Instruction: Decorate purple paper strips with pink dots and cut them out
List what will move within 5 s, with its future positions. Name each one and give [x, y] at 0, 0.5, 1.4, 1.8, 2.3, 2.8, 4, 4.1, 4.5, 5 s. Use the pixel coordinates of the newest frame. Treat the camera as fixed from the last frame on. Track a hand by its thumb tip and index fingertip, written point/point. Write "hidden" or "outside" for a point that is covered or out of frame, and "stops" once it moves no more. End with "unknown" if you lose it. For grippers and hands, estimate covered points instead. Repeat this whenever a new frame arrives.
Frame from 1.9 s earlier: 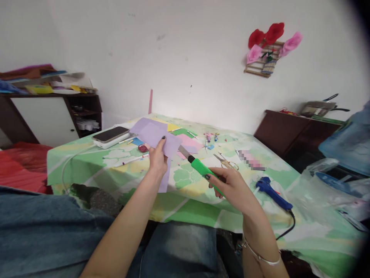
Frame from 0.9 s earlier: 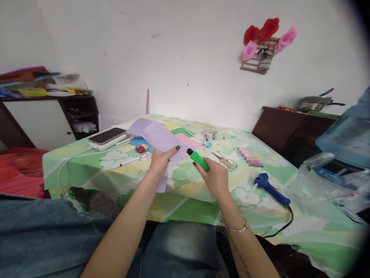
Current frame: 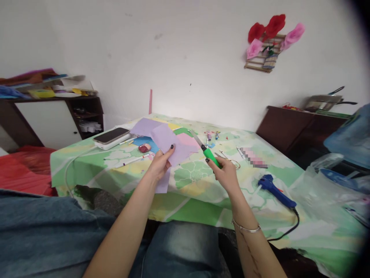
green utility knife: [210, 157] [210, 165] [210, 170] [210, 167] [205, 165] [206, 170] [193, 180] [193, 181] [192, 178] [190, 177]
purple paper piece: [171, 144] [159, 143] [162, 144] [161, 141] [169, 145] [171, 149] [166, 150] stops
left hand: [176, 147]/[176, 144] [167, 145]/[164, 141] [168, 145]/[165, 141] [173, 148]/[169, 147] [179, 156]/[180, 151] [176, 162]/[176, 153] [167, 145]/[166, 142] stops
right hand: [208, 160]/[211, 169] [210, 170]/[211, 173] [212, 176]/[215, 179] [210, 172]/[211, 172] [202, 171]/[204, 171] [211, 177]/[212, 181] [193, 184]/[198, 184] [192, 187]/[198, 185] [190, 184]/[195, 182] [189, 181]/[191, 179]

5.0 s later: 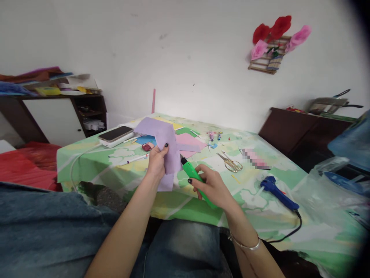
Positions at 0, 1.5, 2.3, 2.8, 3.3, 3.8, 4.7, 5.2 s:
green utility knife: [194, 176] [193, 173] [196, 172] [198, 170] [200, 168] [215, 160] [226, 170] [226, 170]
purple paper piece: [170, 149] [173, 152] [175, 155] [177, 156] [180, 158] [187, 165] [194, 163] [205, 154]
flat purple paper strip: hidden hidden hidden hidden hidden hidden [184, 168] [176, 156]
left hand: [171, 144]/[169, 142] [175, 147]/[174, 144] [176, 147]/[176, 148] [175, 148]/[176, 149] [180, 151]/[181, 152] [188, 156]/[188, 158] [198, 161]/[193, 155] [175, 141]/[169, 136]
right hand: [192, 180]/[195, 178] [190, 175]/[193, 174] [192, 174]/[195, 174] [194, 173]/[197, 172] [197, 170]/[200, 171] [211, 160]/[214, 161] [205, 159]/[212, 151] [223, 156]/[222, 153]

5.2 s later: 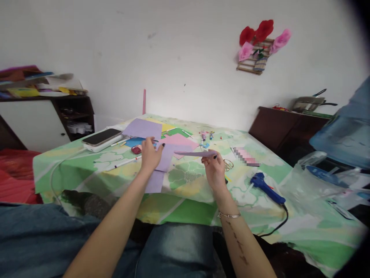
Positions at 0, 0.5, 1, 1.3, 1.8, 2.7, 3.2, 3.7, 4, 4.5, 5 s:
purple paper piece: [195, 154] [185, 156] [177, 156] [178, 156] [176, 160] [181, 157] [186, 160] [190, 162] [192, 164] stops
left hand: [165, 142]/[159, 137] [179, 155]/[181, 156] [175, 155]/[175, 154] [179, 157]/[180, 153] [181, 162]/[180, 158] [178, 159]/[173, 152] [178, 161]/[174, 160] [180, 164]/[174, 165] [184, 166]/[177, 169] [182, 163]/[182, 164] [185, 169]/[182, 163]
right hand: [212, 155]/[212, 153] [192, 170]/[195, 161] [184, 170]/[186, 164] [187, 170]/[187, 166] [191, 173]/[189, 166] [199, 160]/[199, 160] [204, 160]/[205, 160] [209, 158]/[208, 156] [211, 157]/[210, 157] [206, 162]/[209, 159] [203, 162]/[206, 158]

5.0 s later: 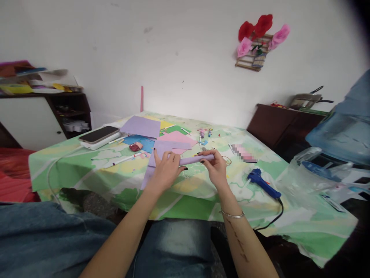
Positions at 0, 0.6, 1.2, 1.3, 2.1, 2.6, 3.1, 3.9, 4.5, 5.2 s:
purple paper piece: [193, 160] [193, 158] [195, 171] [195, 172] [195, 177] [200, 172] [204, 177] [207, 161] [207, 167] [206, 176]
left hand: [184, 166]/[181, 160] [189, 165]/[183, 159] [190, 171]/[191, 172] [191, 171]/[191, 172] [195, 178]/[196, 184] [198, 176]/[197, 182] [200, 172]/[203, 183] [201, 170]/[203, 180] [204, 173]/[203, 182] [209, 195]/[210, 172]
right hand: [201, 158]/[205, 155] [195, 159]/[203, 148] [211, 154]/[208, 170] [215, 153]/[210, 171] [212, 153]/[217, 170] [213, 150]/[217, 168] [218, 152]/[221, 167] [220, 148]/[212, 144] [221, 147]/[213, 150] [222, 146]/[221, 154]

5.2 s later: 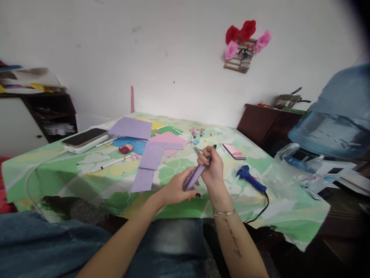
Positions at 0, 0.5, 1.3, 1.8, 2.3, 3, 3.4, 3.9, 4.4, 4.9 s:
purple paper piece: [196, 175] [200, 172] [180, 153] [178, 155] [176, 153] stops
left hand: [199, 193]/[200, 171] [193, 188]/[201, 171] [182, 157]/[181, 155] [179, 159]/[180, 158] [178, 157]/[179, 154] [177, 155]/[177, 152] [179, 158]/[181, 155] [180, 159]/[183, 159] [180, 160]/[183, 161] [178, 157]/[182, 161]
right hand: [210, 145]/[210, 152] [218, 143]/[214, 150] [188, 131]/[180, 135] [180, 144]/[179, 140] [179, 145]/[178, 139] [179, 144]/[179, 141] [180, 144]/[181, 141] [179, 145]/[181, 143] [178, 145]/[183, 143] [177, 147]/[179, 134]

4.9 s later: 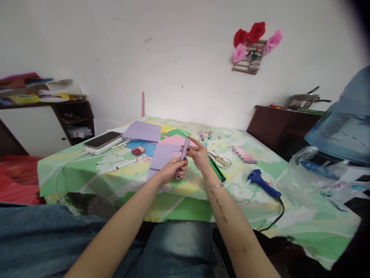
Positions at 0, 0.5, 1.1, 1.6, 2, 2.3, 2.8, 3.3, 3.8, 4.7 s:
left hand: [188, 160]/[191, 163] [184, 155]/[189, 161] [187, 157]/[192, 161] [185, 159]/[186, 159] [187, 161]/[187, 161] [187, 161]/[188, 161] [186, 159]/[186, 157] [186, 160]/[186, 158] [186, 161]/[186, 160] [185, 135]/[183, 134]
right hand: [186, 149]/[188, 137] [184, 154]/[185, 149] [187, 148]/[188, 135] [192, 144]/[195, 134] [190, 145]/[192, 137] [190, 146]/[192, 139] [189, 145]/[191, 139] [189, 146]/[190, 142] [188, 148]/[189, 145] [185, 142]/[187, 141]

